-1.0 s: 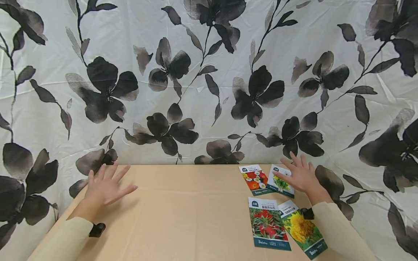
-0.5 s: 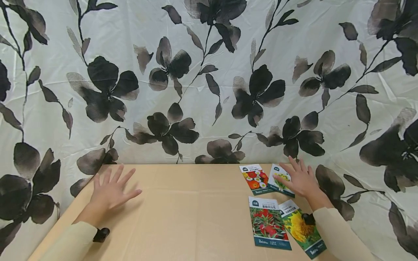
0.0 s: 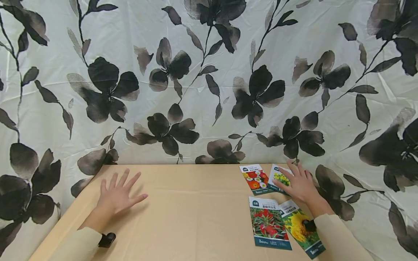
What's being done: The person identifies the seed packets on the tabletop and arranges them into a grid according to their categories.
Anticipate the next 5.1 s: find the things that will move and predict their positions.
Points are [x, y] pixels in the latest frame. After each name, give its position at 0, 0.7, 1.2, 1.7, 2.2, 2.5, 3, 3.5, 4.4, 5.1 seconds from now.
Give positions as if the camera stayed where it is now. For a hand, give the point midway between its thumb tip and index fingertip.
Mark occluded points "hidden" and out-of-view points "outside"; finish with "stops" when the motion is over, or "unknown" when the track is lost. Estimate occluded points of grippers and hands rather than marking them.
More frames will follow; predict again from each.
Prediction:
left hand: [141, 185] [153, 190] [161, 194] unknown
right hand: [277, 176] [276, 184] [276, 190] [279, 196] [281, 199] [284, 203] [286, 211] [285, 217] [285, 220] [286, 224]

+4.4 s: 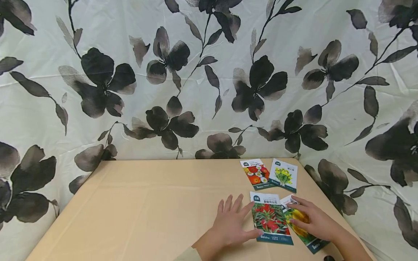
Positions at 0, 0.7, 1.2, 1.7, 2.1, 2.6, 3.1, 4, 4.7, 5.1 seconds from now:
red balsam flower seed packet: [270, 218] [270, 218] [270, 218] [270, 218] [270, 217] [270, 218] [268, 218] [262, 218] [259, 218] [257, 218]
left hand: [258, 218] [272, 221] [281, 225] [284, 226] [284, 226] [284, 224] [283, 225] [276, 227] [273, 226] [270, 226]

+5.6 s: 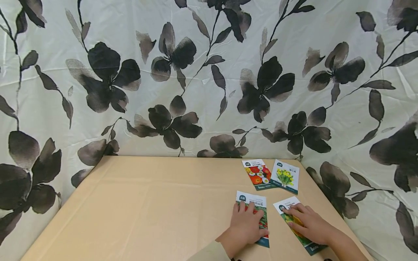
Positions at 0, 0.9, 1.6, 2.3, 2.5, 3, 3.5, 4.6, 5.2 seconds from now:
red balsam flower seed packet: [251, 218] [241, 218] [233, 219] [223, 219] [219, 219] [209, 218] [200, 217] [188, 218] [184, 219]
left hand: [268, 226] [258, 226] [249, 227] [238, 227] [234, 226] [223, 224] [213, 222] [200, 224] [197, 224]

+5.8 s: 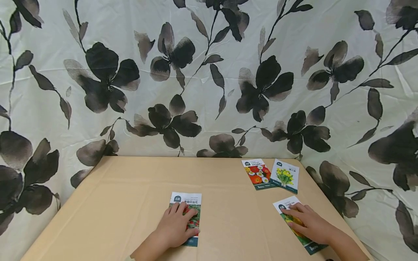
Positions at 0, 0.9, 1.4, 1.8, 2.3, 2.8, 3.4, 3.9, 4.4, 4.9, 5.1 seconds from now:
yellow marigold seed packet: [300, 224] [300, 224] [300, 224] [300, 224] [299, 224] [296, 224] [296, 224] [296, 224] [294, 225] [291, 225] [289, 225]
right hand: [284, 222] [284, 221] [285, 222] [285, 221] [284, 221] [280, 220] [280, 222] [283, 225] [281, 225] [277, 224] [275, 224]

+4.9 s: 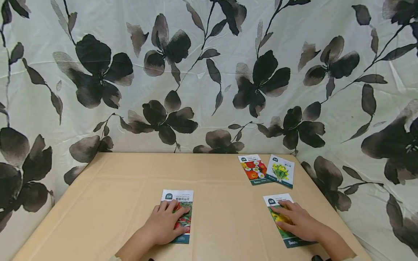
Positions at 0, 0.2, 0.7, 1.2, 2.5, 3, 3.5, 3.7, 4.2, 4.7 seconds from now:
yellow marigold seed packet: [286, 220] [285, 220] [279, 219] [275, 219] [271, 219] [267, 220] [262, 220] [260, 220] [256, 219] [250, 218]
right hand: [272, 219] [271, 219] [265, 219] [261, 218] [256, 218] [251, 219] [246, 219] [244, 218] [240, 218] [234, 217]

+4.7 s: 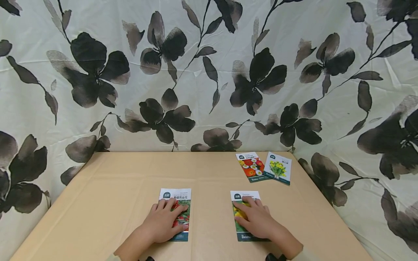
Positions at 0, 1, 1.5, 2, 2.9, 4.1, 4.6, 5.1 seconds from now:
yellow marigold seed packet: [248, 215] [242, 214] [240, 215] [234, 215] [229, 215] [224, 214] stops
right hand: [231, 214] [225, 213] [224, 213] [218, 214] [211, 213] [206, 212] stops

